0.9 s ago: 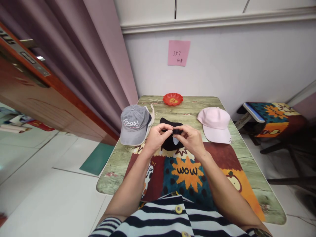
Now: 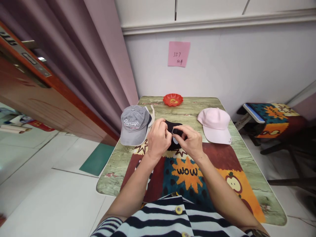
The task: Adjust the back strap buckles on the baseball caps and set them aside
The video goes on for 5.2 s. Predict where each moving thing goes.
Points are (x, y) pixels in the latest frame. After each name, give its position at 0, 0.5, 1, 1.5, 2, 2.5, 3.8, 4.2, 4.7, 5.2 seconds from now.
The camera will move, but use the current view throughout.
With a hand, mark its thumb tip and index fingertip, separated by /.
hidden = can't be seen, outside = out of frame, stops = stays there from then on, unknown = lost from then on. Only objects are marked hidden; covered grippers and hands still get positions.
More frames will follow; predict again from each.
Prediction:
black baseball cap: (174, 136) (172, 135) (172, 136) (172, 136) (174, 137) (173, 135) (174, 138) (172, 138) (174, 134) (174, 143)
left hand: (164, 132)/(168, 131) (165, 130)/(165, 129) (171, 132)/(170, 134) (167, 132)/(168, 133) (175, 135)/(174, 135) (175, 137)/(171, 138) (169, 133)/(167, 136) (153, 138)/(161, 132) (156, 130)/(156, 124) (151, 125)/(162, 123)
right hand: (175, 134)/(174, 129) (176, 134)/(175, 129) (174, 135)/(172, 129) (174, 135)/(172, 130) (177, 135)/(175, 130) (175, 135)/(179, 142) (187, 137)/(184, 137) (193, 140)/(182, 127) (195, 126)/(194, 128) (190, 130)/(187, 130)

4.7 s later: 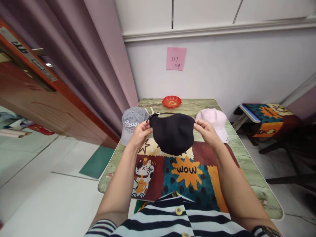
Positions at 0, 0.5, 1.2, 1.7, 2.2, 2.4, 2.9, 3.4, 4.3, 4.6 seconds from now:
black baseball cap: (173, 133) (173, 142) (181, 151) (174, 155) (182, 135) (204, 113) (215, 121) (213, 122) (218, 106) (217, 111)
left hand: (156, 129)/(156, 124) (151, 125)/(161, 123) (154, 132)/(172, 132) (152, 134)/(164, 128) (157, 132)/(169, 129) (166, 137)/(174, 139) (174, 150)/(176, 151) stops
right hand: (192, 125)/(191, 127) (188, 129)/(185, 130) (213, 136)/(188, 127) (201, 143)/(184, 143) (199, 155)/(199, 150) (212, 138)/(214, 133) (221, 136)/(225, 136) (220, 137)/(228, 140) (226, 128)/(232, 130) unknown

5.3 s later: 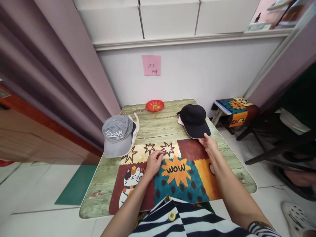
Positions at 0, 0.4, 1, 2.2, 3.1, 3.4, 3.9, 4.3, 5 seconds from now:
gray "Always" baseball cap: (118, 135) (118, 135) (118, 135) (124, 125) (165, 144) (165, 139) (162, 135) (165, 144) (166, 148)
left hand: (163, 154)/(165, 155) (163, 156)/(166, 156) (142, 144)/(141, 141) (116, 118)/(116, 118) unknown
right hand: (203, 134)/(203, 136) (203, 137)/(203, 139) (189, 145)/(190, 149) (161, 135)/(159, 136) (175, 129)/(172, 125) (174, 128)/(175, 123) (174, 130)/(172, 127) (169, 130)/(169, 129) (162, 136)/(166, 140)

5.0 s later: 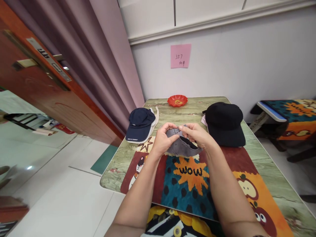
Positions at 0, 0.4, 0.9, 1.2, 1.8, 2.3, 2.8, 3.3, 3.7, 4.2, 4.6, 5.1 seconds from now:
left hand: (179, 136)/(176, 129) (180, 133)/(178, 131) (178, 131)/(177, 127) (179, 132)/(177, 127) (180, 132)/(177, 127) (180, 133)/(177, 128) (179, 134)/(178, 130) (179, 135)/(178, 132) (177, 129)/(178, 129) (175, 130)/(173, 133) (168, 130)/(167, 131) (173, 131)/(169, 135)
right hand: (178, 127)/(183, 134) (177, 130)/(184, 135) (184, 123)/(187, 126) (179, 125)/(181, 129) (179, 126)/(181, 130) (177, 130)/(179, 131) (179, 132)/(179, 127) (177, 135)/(175, 129) (178, 132)/(176, 126) (174, 135)/(173, 130) (175, 138)/(176, 134) (184, 142)/(185, 141)

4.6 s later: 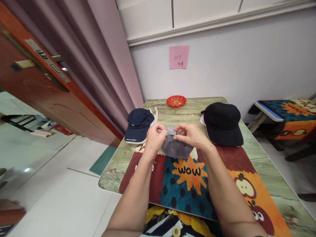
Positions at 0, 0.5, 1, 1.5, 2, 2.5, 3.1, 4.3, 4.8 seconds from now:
left hand: (167, 130)/(165, 131) (172, 131)/(168, 135) (173, 132)/(170, 136) (175, 133)/(171, 136) (174, 132)/(172, 137) (174, 135)/(175, 134) (180, 135)/(173, 131) (179, 134)/(178, 129) (180, 135)/(179, 131)
right hand: (174, 138)/(174, 134) (182, 142)/(183, 141) (185, 131)/(184, 134) (178, 136)/(179, 139) (172, 135)/(172, 134) (175, 133)/(174, 134) (180, 122)/(179, 128) (178, 126)/(181, 130) (177, 129)/(182, 132)

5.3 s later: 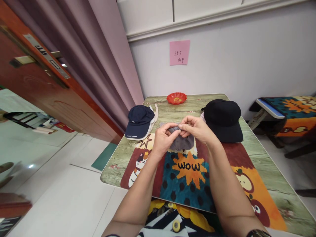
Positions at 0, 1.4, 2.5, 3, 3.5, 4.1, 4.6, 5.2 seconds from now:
left hand: (180, 131)/(178, 128) (176, 131)/(172, 126) (170, 128)/(169, 130) (165, 129)/(164, 131) (174, 127)/(170, 130) (174, 127)/(169, 130) (174, 128)/(171, 128) (172, 129)/(170, 133)
right hand: (178, 126)/(182, 127) (176, 132)/(171, 126) (175, 132)/(172, 127) (175, 132)/(172, 128) (174, 133)/(171, 128) (174, 132)/(171, 129) (174, 132)/(169, 129) (177, 131)/(179, 136)

